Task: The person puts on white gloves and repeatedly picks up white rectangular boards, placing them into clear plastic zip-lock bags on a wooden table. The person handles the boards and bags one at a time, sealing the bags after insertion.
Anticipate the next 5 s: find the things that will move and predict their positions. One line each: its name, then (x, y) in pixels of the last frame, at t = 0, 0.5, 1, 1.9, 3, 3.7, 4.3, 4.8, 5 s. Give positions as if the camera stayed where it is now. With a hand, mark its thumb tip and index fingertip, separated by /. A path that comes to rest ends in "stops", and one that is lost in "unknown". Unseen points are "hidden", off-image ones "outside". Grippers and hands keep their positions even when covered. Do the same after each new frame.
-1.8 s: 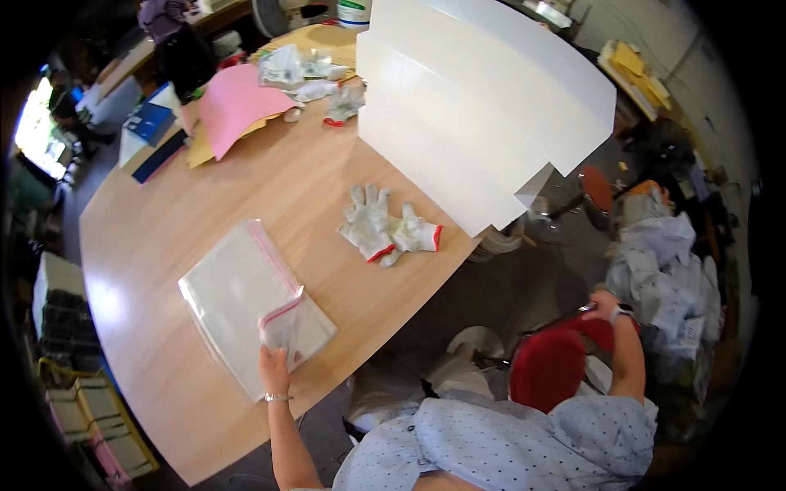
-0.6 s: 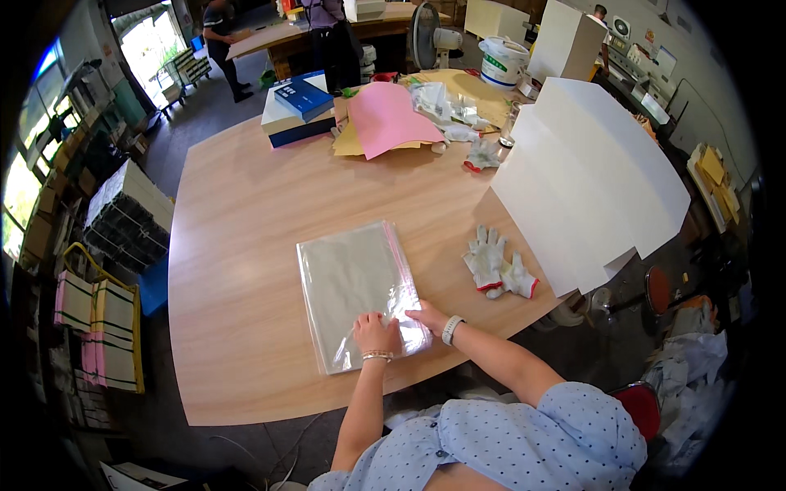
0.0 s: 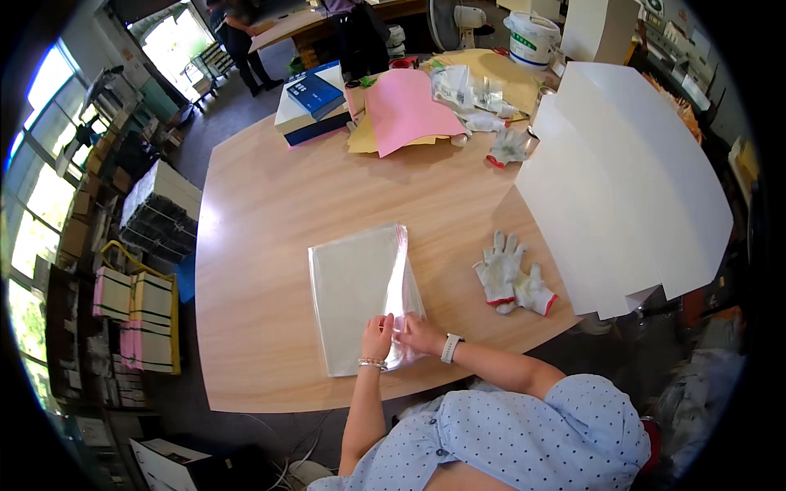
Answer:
stack of clear plastic bags: (364, 297) (362, 297) (373, 306) (388, 266) (402, 259) stops
white glove with red cuff: hidden hidden hidden hidden hidden hidden (482, 128) (479, 125) (441, 163)
left hand: (390, 317)/(386, 320) (366, 325)/(370, 329) (335, 310)/(339, 316) (405, 356)/(407, 347) (348, 279)/(332, 265) (377, 204)/(372, 178) (396, 146)/(405, 126) (415, 173)/(413, 162) (429, 188)/(428, 181)
right hand: (394, 335)/(400, 322) (375, 324)/(380, 330) (395, 346)/(388, 370) (439, 239)/(438, 224) (455, 259)/(456, 245) (471, 155)/(469, 149) (499, 117)/(504, 115) (497, 126)/(487, 120) (460, 163)/(453, 159)

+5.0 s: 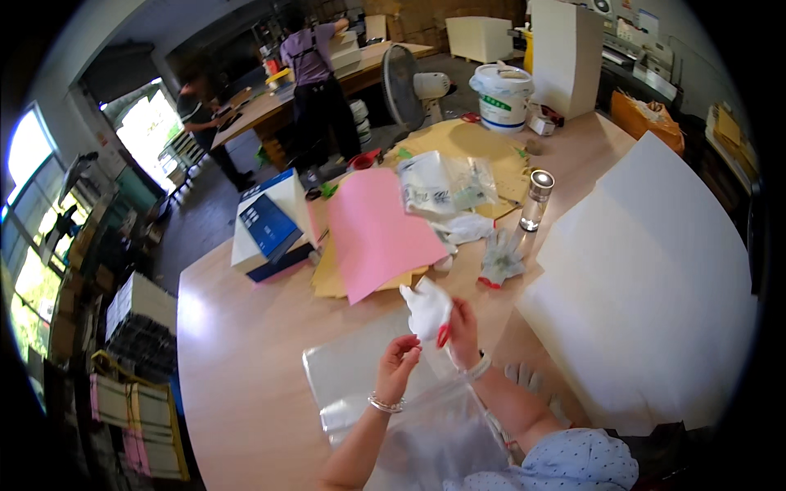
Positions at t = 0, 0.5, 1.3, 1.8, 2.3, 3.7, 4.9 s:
white glove with red cuff: (427, 312) (389, 483) outside outside (415, 472) (392, 455) hidden
left hand: (417, 352)/(415, 340) (391, 490)/(394, 485) outside outside outside (408, 476)/(405, 477) outside
right hand: (450, 310)/(441, 301) outside/(394, 474) outside outside outside (392, 441)/(370, 441) (531, 455)/(518, 443)

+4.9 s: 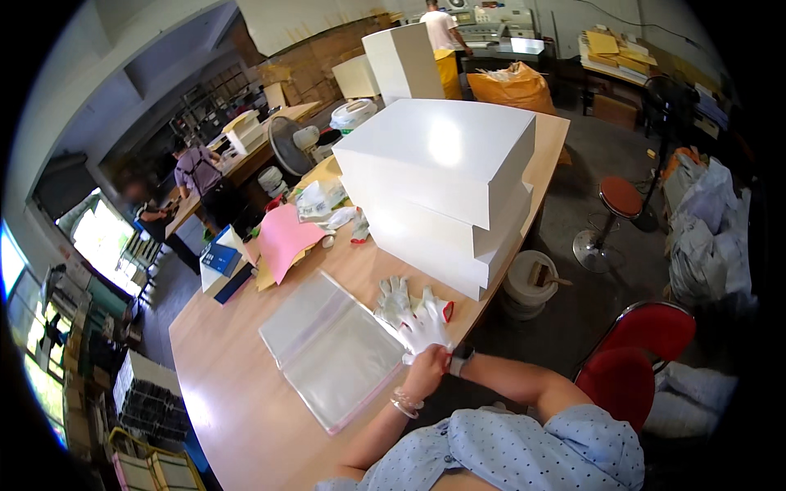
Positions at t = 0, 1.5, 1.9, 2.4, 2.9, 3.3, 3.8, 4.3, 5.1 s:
pink and yellow paper sheets: (285, 241) (285, 241) (285, 241) (278, 236) (279, 236) (266, 233) (266, 202) (310, 161) (347, 176)
left hand: (440, 350)/(441, 352) (358, 358)/(341, 348) (304, 421)/(304, 420) (306, 415)/(307, 414) (323, 410)/(326, 410) (320, 397)/(322, 395) (325, 394)/(325, 393) stops
right hand: (408, 322)/(396, 318) (350, 339)/(345, 337) (311, 254)/(315, 260) (292, 241)/(295, 240) (301, 233)/(301, 232) (289, 215)/(290, 216) (265, 151)/(261, 154) (351, 148)/(350, 142) (309, 217)/(313, 210)

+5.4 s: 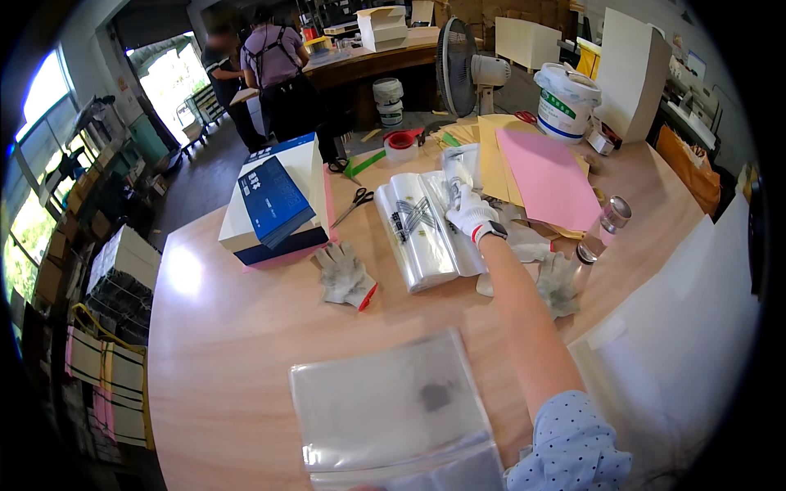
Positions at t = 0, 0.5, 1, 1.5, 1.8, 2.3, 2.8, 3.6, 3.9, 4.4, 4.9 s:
white plastic pack with black print: (462, 174) (470, 187) (459, 201) hidden hidden hidden hidden (85, 458) (78, 442) (72, 423) (97, 425)
left hand: outside outside (413, 487)/(412, 478) outside unknown
right hand: (458, 203)/(463, 190) (498, 173)/(503, 167) (506, 92)/(491, 88) unknown

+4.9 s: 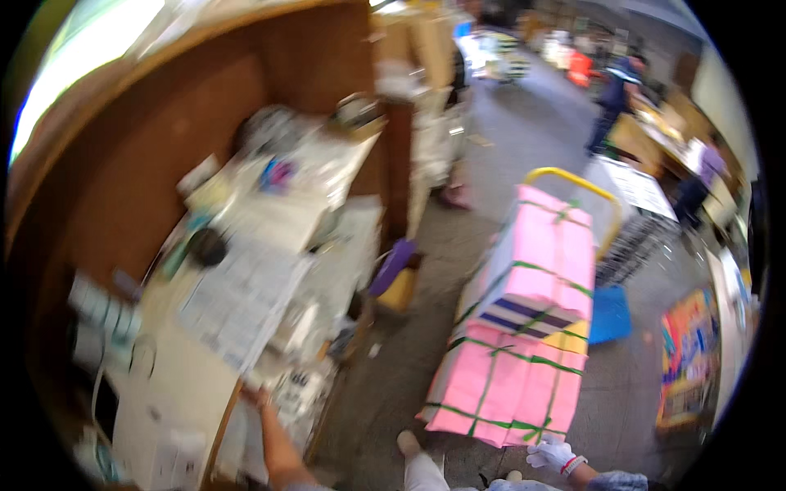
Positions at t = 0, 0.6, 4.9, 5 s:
white plastic pack with black print: (298, 393) (282, 382) hidden hidden
left hand: (263, 398)/(255, 391) (286, 392)/(289, 390) unknown
right hand: (539, 447)/(538, 439) (538, 468)/(544, 457) unknown

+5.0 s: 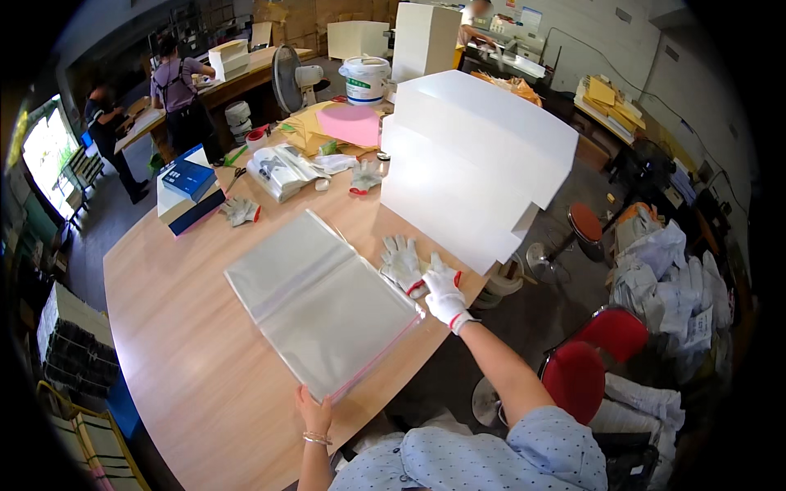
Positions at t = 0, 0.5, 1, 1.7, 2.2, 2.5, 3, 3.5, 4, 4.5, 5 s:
stack of clear plastic bags: (319, 301) (319, 301) (319, 301) (319, 301) (319, 301) (319, 301) (319, 301) (319, 301) (318, 302) (338, 305) (340, 309)
red chair with backrest: (586, 366) (586, 366) (586, 366) (586, 366) (586, 366) (586, 366) (586, 366) (586, 366) (586, 366) (586, 366) (573, 385)
grey work glove with red cuff: (402, 264) (398, 285) (403, 301) (396, 291) hidden hidden hidden hidden hidden hidden hidden
grey work glove with red cuff: (442, 273) (442, 273) (442, 273) (442, 273) (442, 273) (442, 273) (442, 273) (418, 275) (361, 187) stops
left hand: (326, 397)/(305, 385) (426, 310)/(431, 301) (407, 299)/(405, 291) (388, 280)/(377, 283) (437, 302)/(426, 295) (431, 346)/(415, 331) (346, 318)/(366, 285) (300, 379)/(287, 382) (315, 392)/(309, 399) (331, 391)/(327, 389) (306, 406)/(292, 400)
right hand: (430, 293)/(427, 279) (414, 286)/(411, 281) (417, 325)/(412, 323) (432, 318)/(428, 318) (418, 332)/(408, 341) (380, 371)/(374, 379) (372, 379)/(363, 369) (433, 275)/(430, 270) (374, 244)/(378, 245) (398, 297)/(401, 301) (607, 314)/(609, 301)

